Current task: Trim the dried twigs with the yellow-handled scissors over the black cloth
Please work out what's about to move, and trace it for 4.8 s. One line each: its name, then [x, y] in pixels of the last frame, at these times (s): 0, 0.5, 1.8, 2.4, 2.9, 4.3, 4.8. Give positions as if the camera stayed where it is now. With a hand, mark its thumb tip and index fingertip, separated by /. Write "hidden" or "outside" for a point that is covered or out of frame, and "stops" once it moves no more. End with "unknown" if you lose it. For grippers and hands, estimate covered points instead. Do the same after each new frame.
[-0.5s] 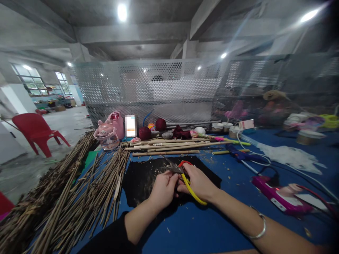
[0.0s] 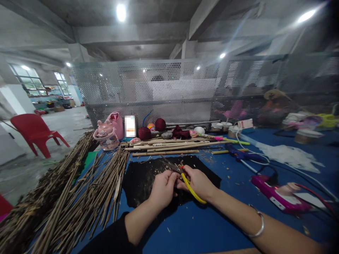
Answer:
yellow-handled scissors: [183, 176] [183, 176] [183, 176] [183, 176] [184, 175] [178, 165] [179, 166]
short dried twig: [174, 175] [170, 175] [171, 174] [173, 175] [174, 172] [167, 162] [171, 165]
left hand: [177, 173]/[181, 179] [178, 174]/[179, 176] [175, 172]/[179, 182] [180, 175]/[183, 178] [178, 174]/[179, 179] [172, 164]/[171, 159] [178, 166]/[177, 168]
right hand: [176, 184]/[184, 178] [178, 187]/[183, 174] [178, 186]/[182, 176] [177, 185]/[183, 174] [178, 182]/[183, 178] [174, 172]/[179, 163] [172, 173]/[180, 164]

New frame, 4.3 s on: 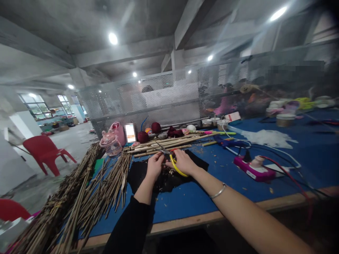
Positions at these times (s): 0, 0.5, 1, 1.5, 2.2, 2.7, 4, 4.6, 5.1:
left hand: [165, 155]/[165, 153] [168, 156]/[169, 159] [165, 155]/[167, 158] [165, 156]/[167, 158] [165, 156]/[167, 161] [164, 155]/[165, 156] [165, 155]/[166, 157] stops

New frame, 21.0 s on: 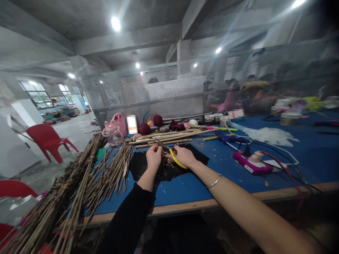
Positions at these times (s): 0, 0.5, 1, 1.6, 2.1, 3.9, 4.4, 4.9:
yellow-handled scissors: [172, 152] [172, 152] [172, 152] [172, 151] [172, 153] [179, 150] stops
right hand: [167, 155]/[174, 153] [167, 155]/[173, 153] [166, 157]/[173, 153] [167, 155]/[173, 154] [166, 157]/[171, 153] [175, 153]/[181, 153] stops

